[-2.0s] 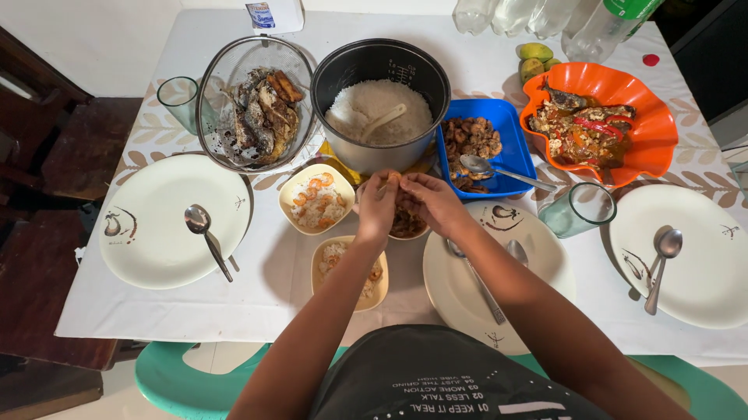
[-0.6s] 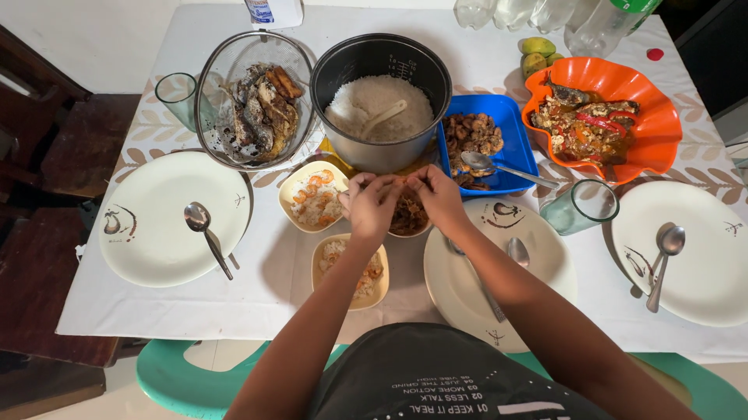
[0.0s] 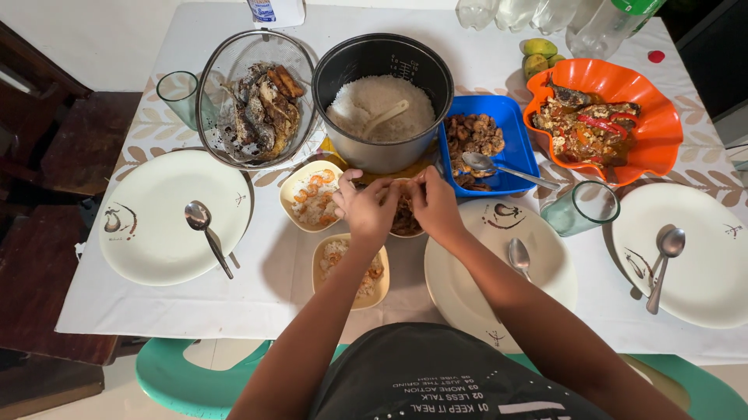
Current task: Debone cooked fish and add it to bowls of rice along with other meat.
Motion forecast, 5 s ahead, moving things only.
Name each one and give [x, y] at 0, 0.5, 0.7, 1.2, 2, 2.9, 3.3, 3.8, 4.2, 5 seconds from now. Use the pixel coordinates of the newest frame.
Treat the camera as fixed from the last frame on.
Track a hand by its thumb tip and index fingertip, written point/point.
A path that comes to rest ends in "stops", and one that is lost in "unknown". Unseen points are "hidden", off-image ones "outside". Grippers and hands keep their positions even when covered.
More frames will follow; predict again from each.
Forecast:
left hand: [394, 188]/[390, 183] [393, 185]/[388, 182] [374, 180]/[371, 184] [368, 181]/[363, 174] [398, 186]/[394, 178] [394, 188]/[391, 176] [386, 191]/[392, 182] [392, 192]/[396, 182] [395, 184]/[389, 179] [390, 188]/[386, 183]
right hand: [411, 182]/[421, 183] [417, 182]/[417, 184] [411, 182]/[412, 185] [405, 183]/[406, 187] [409, 176]/[406, 179] [409, 177]/[403, 179] [409, 182]/[401, 181] [409, 181]/[408, 181] [404, 182]/[400, 175] [399, 186]/[401, 178]

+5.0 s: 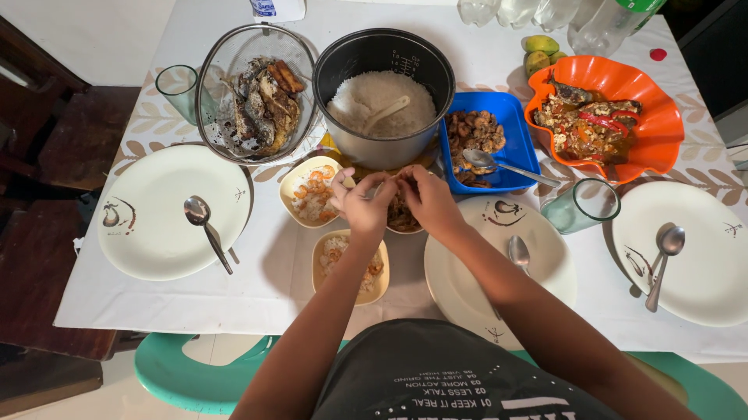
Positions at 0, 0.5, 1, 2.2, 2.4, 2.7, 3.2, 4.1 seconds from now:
small piece of cooked shrimp: [397, 176] [397, 176] [401, 180] [407, 181] [407, 180] [410, 178] [354, 176] hidden
left hand: [392, 185]/[388, 179] [393, 180]/[392, 178] [394, 188]/[390, 184] [398, 189]/[397, 183] [398, 189]/[401, 182] [398, 192]/[401, 184] [380, 217]/[377, 204] [405, 210]/[402, 184]
right hand: [401, 182]/[403, 175] [402, 184]/[401, 178] [402, 192]/[409, 190] [406, 189]/[410, 184] [409, 187]/[413, 181] [412, 179]/[410, 181] [355, 176]/[357, 172] [427, 214]/[428, 194]

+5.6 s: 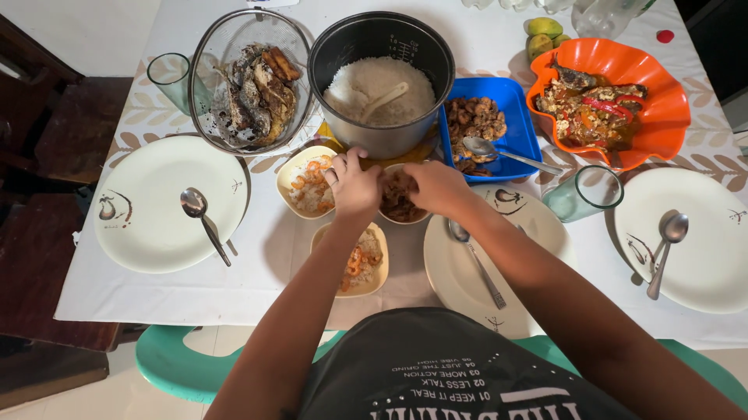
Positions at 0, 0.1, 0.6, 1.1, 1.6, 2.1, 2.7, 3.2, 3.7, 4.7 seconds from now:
left hand: [382, 181]/[381, 176] [375, 185]/[383, 173] [334, 190]/[339, 176] [307, 193]/[294, 174] [317, 192]/[289, 183] [318, 201]/[314, 195] [317, 193]/[307, 197] [285, 188]/[278, 180] [303, 183]/[313, 177] [298, 198]/[293, 194]
right hand: [413, 194]/[410, 177] [408, 195]/[405, 172] [407, 200]/[401, 194] [392, 195]/[391, 188] [363, 198]/[364, 193] [349, 201]/[348, 197] [350, 199]/[339, 191] [364, 188]/[359, 181] [360, 188]/[353, 180] [321, 182]/[320, 177]

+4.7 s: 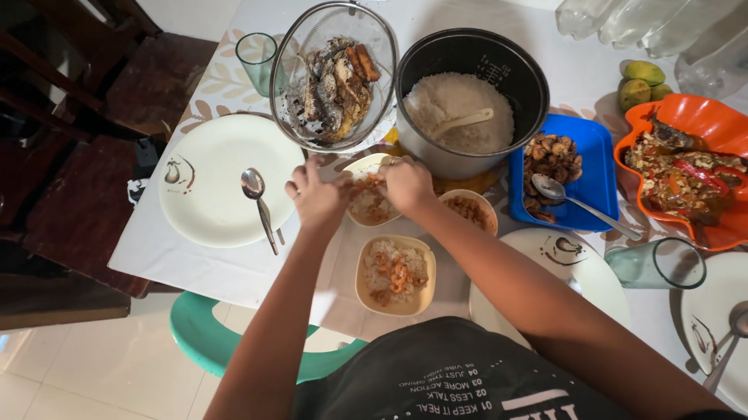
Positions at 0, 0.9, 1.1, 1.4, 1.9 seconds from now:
left hand: [357, 195]/[353, 191] [371, 175]/[372, 168] [370, 176]/[368, 171] [371, 187]/[365, 176] [393, 218]/[389, 206]
right hand: [381, 184]/[381, 179] [397, 183]/[395, 181] [397, 178]/[392, 173] [394, 173]/[393, 174] [402, 177]/[405, 169]

